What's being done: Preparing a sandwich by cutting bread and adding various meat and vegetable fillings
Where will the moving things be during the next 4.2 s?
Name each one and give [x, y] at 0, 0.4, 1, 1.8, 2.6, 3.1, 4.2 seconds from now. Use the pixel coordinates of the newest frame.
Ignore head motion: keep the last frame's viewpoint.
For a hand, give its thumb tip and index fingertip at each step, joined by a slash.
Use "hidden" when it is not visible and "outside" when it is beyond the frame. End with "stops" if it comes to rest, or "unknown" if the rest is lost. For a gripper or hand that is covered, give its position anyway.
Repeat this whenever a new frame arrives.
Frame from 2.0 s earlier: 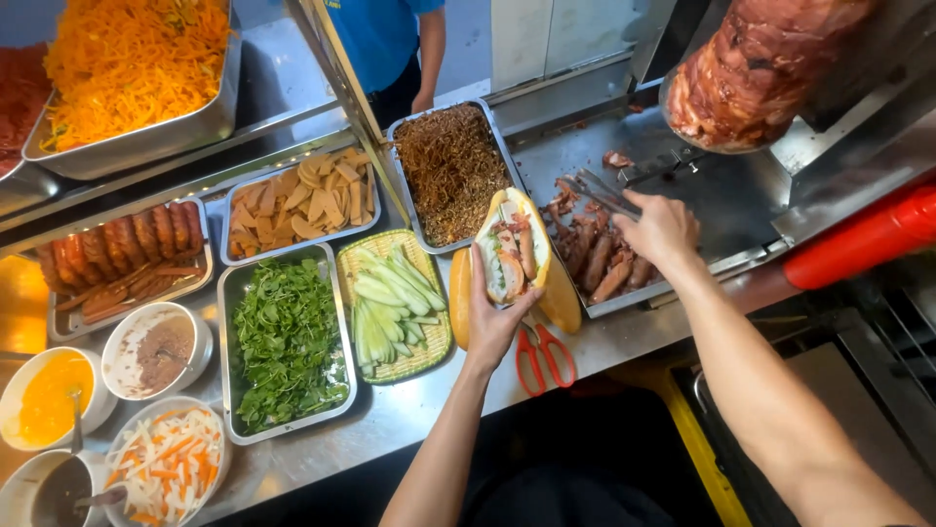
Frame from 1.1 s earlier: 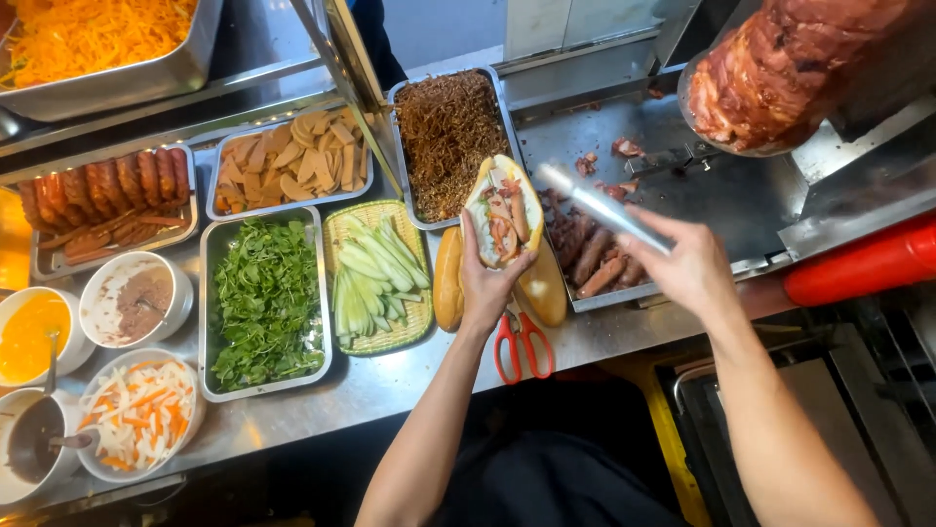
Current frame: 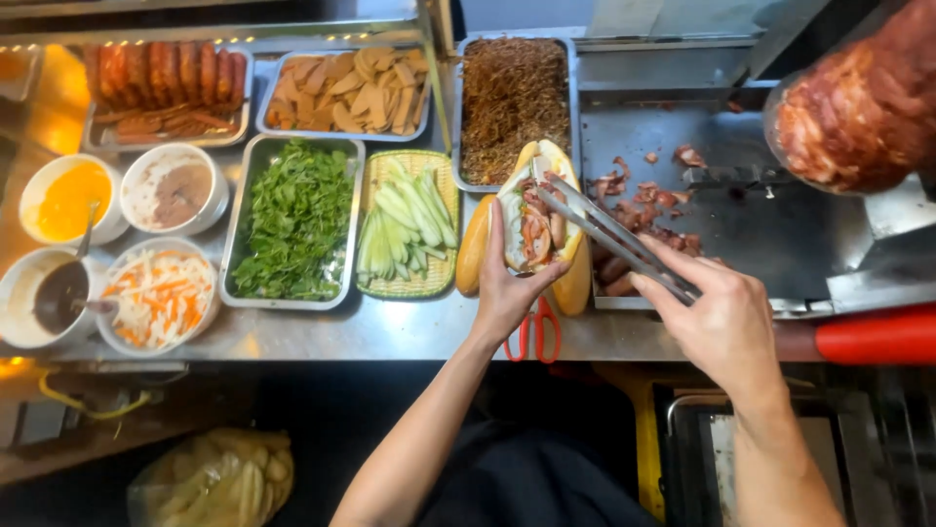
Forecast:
filled baguette sandwich: [535, 209] [398, 261] outside outside outside outside outside
metal tongs: [617, 237] [520, 210] outside outside outside [35, 234] [124, 293]
left hand: [564, 265]/[487, 198] [434, 305]/[342, 251] [28, 336]/outside outside [28, 249]/outside outside outside
right hand: [632, 283]/[641, 241] [532, 245]/[528, 192] outside outside outside/[17, 152] [57, 265]/[50, 216] [165, 301]/[174, 273]

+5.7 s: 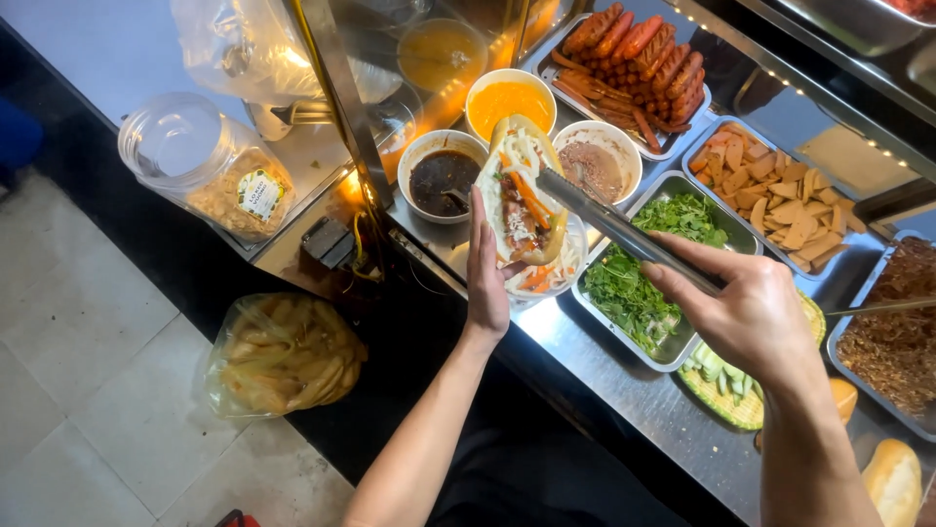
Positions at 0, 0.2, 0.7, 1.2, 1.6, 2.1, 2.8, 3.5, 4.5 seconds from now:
filled baguette sandwich: [522, 192] [526, 191] [535, 203] [587, 211] [620, 242] [580, 217] [475, 217] [397, 255] [451, 163]
metal tongs: [626, 234] [611, 258] [633, 231] [642, 172] [636, 146] [618, 242] [669, 309] hidden [671, 330]
sauce ladle with brown handle: [459, 199] [459, 199] [459, 199] [459, 199] [459, 199] [459, 199] [477, 184] [497, 168] [599, 185]
left hand: [486, 228]/[472, 187] [486, 228]/[473, 186] [493, 240]/[484, 197] [548, 243]/[537, 199] [600, 222]/[578, 199] [535, 210]/[557, 192] [466, 256]/[461, 206] [394, 315]/[382, 249] [435, 211]/[438, 163]
right hand: [648, 273]/[653, 242] [635, 296]/[635, 263] [655, 277]/[658, 239] [651, 209]/[639, 203] [643, 220]/[606, 217] [632, 291]/[652, 256] [674, 347]/[698, 331] [518, 183]/[519, 166] [694, 192]/[685, 183]

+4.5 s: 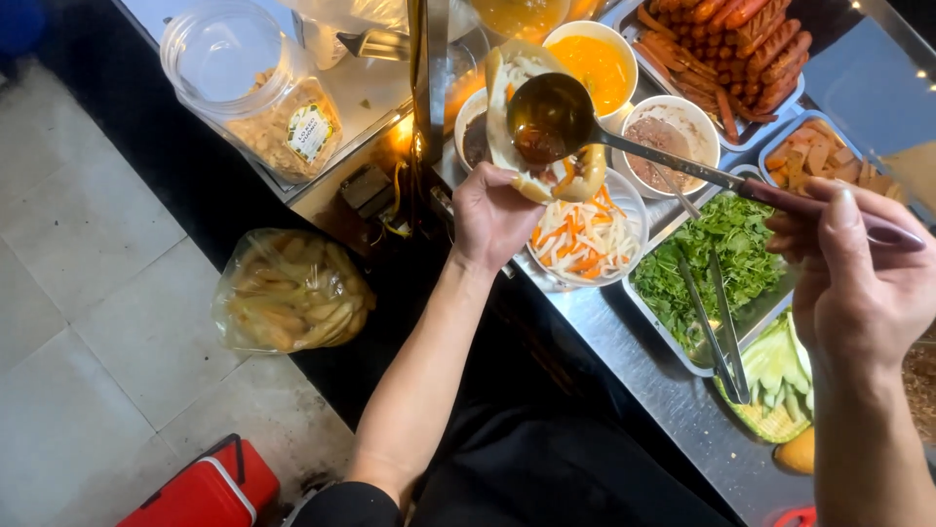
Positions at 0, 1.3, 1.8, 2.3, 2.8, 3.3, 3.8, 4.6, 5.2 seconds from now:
filled baguette sandwich: [538, 123] [497, 211] [684, 240] [836, 355] [869, 429] [839, 418] [716, 322] [741, 222] [730, 224]
metal tongs: [714, 322] [714, 322] [714, 322] [714, 322] [714, 322] [714, 322] [714, 322] [787, 329] [825, 323]
sauce ladle with brown handle: [702, 173] [563, 175] [541, 180] stops
folded blue and greenish banknotes: hidden hidden hidden outside outside outside [866, 477] stops
left hand: [511, 176]/[520, 120] [439, 216]/[476, 195] [636, 218]/[697, 231] [817, 311]/[875, 348] [849, 397]/[894, 395] [813, 390]/[864, 392] [692, 296]/[748, 292] [720, 197]/[725, 175] [734, 198]/[715, 169]
right hand: [832, 200]/[816, 187] [589, 215]/[598, 194] [730, 355]/[745, 345] outside outside outside [785, 388]/[797, 377] [757, 376]/[790, 349] [776, 362]/[807, 346]

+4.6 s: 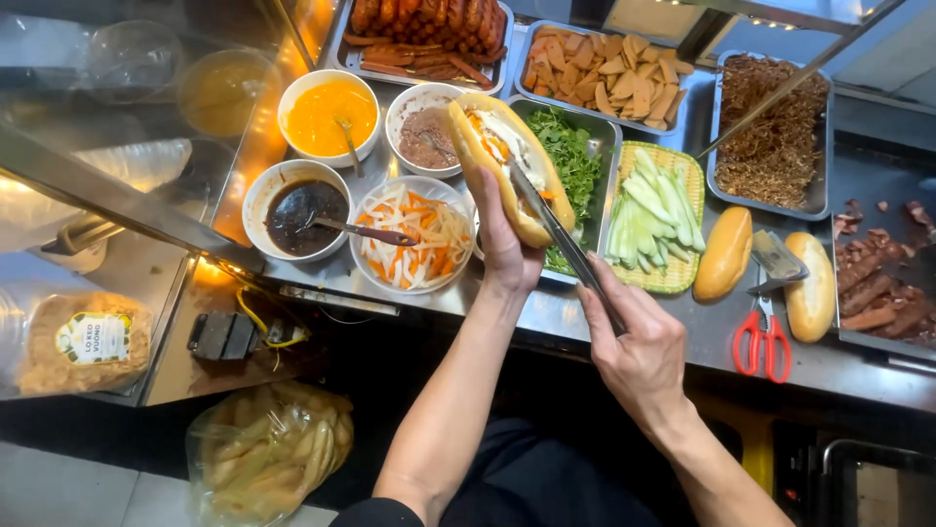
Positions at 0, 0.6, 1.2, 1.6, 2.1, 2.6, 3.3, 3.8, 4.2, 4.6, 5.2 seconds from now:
filled baguette sandwich: [509, 168] [496, 179] [781, 290] outside outside outside outside hidden hidden hidden hidden
metal tongs: [563, 242] [600, 213] [585, 243] [579, 257] stops
left hand: [471, 165]/[477, 140] [471, 164]/[462, 143] [787, 295]/[787, 277] outside outside [793, 489]/[806, 491] outside [858, 510]/[847, 502] [830, 504]/[816, 492] [906, 451]/[880, 457] [399, 354]/[394, 346]
right hand: [580, 287]/[587, 250] [602, 258]/[618, 228] [754, 366]/[828, 323] outside outside outside outside [802, 514]/[788, 510] [895, 520]/[885, 514] [904, 320]/[897, 309] [780, 252]/[794, 241]

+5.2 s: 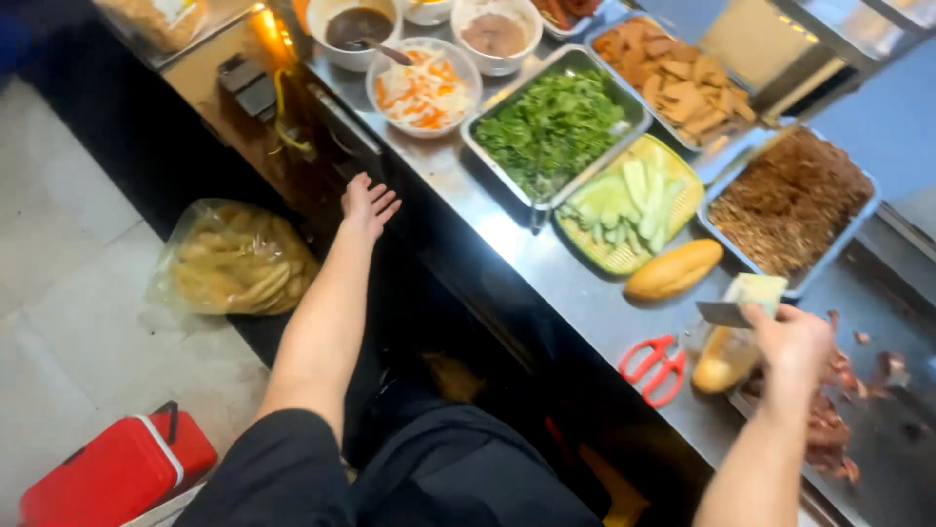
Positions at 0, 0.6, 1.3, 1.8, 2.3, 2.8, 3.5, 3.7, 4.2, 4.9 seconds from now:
folded blue and greenish banknotes: [743, 303] [415, 171] [333, 186] hidden hidden hidden hidden hidden hidden hidden
light blue and pale banknotes: hidden hidden [353, 154] [375, 149] [325, 148] [333, 185] [418, 131] [524, 136] outside [928, 107]
metal cash drawer: [348, 135] [332, 139] [312, 138] stops
left hand: [370, 176]/[374, 178] [287, 158]/[309, 170] [233, 157]/[237, 155] [320, 195]/[324, 193] [293, 135]/[294, 94] [309, 182]/[321, 173] [397, 124]/[404, 117] [509, 113]/[514, 111] [788, 128]/[801, 140] [531, 196]/[538, 209]
right hand: [744, 301]/[767, 306] [408, 172]/[417, 184] [374, 159]/[380, 165] [378, 140]/[391, 136] [319, 133]/[330, 134] [373, 171]/[384, 169] [437, 104]/[455, 99] [553, 131]/[566, 119] outside outside/[922, 113]

